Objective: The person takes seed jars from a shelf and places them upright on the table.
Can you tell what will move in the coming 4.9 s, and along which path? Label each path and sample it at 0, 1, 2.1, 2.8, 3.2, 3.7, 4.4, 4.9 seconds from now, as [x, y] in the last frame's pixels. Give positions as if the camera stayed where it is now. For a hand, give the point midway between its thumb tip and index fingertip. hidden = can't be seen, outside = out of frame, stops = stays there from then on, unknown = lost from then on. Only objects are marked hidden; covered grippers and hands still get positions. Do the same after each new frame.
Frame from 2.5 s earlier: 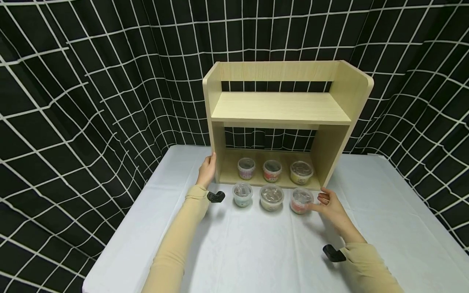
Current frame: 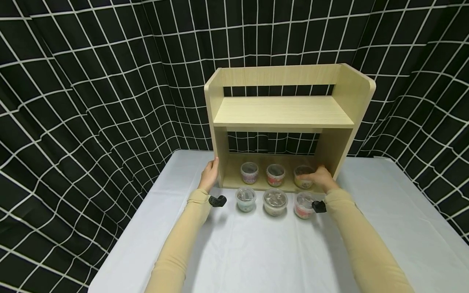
wide clear seed jar with yellow label: [304, 177] [304, 176] [306, 164] [287, 170] [272, 183] [260, 199] [246, 218] [243, 220]
right hand: [314, 171] [312, 175] [315, 161] [295, 166] [280, 180] [267, 197] [251, 215] [247, 218]

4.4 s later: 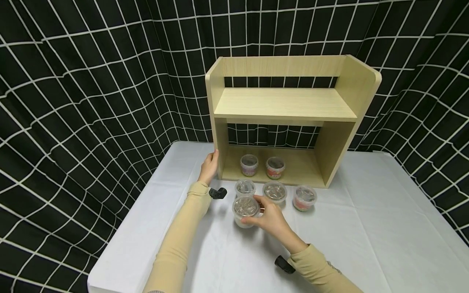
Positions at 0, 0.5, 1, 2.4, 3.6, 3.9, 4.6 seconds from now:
right hand: [251, 208] [247, 211] [248, 214] [255, 204] [287, 163] stops

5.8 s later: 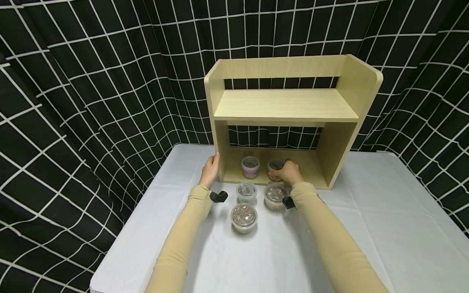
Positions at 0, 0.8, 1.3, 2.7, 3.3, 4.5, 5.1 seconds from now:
clear seed jar with red label: [276, 169] [276, 170] [276, 170] [285, 163] [282, 176] [279, 217] [279, 220]
right hand: [283, 168] [284, 167] [284, 168] [293, 161] [292, 173] [288, 216] [287, 220]

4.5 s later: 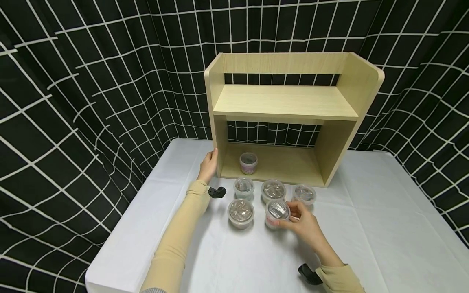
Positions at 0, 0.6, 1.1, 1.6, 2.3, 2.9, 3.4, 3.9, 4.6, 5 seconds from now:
right hand: [285, 212] [284, 216] [283, 217] [282, 217] [279, 202] [266, 180] [259, 168] [255, 161] stops

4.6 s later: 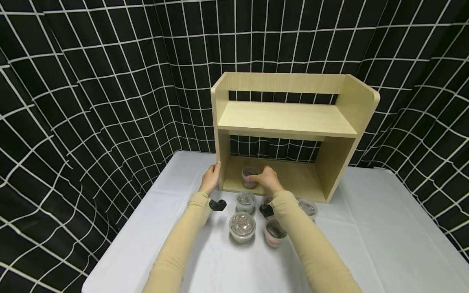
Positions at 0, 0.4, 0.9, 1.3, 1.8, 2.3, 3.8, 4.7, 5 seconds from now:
clear seed jar with purple label: [251, 177] [250, 177] [250, 177] [250, 177] [251, 177] [251, 176] [281, 179] [312, 209] [314, 220]
right hand: [259, 174] [257, 176] [256, 178] [254, 178] [256, 177] [256, 175] [289, 178] [322, 208] [323, 218]

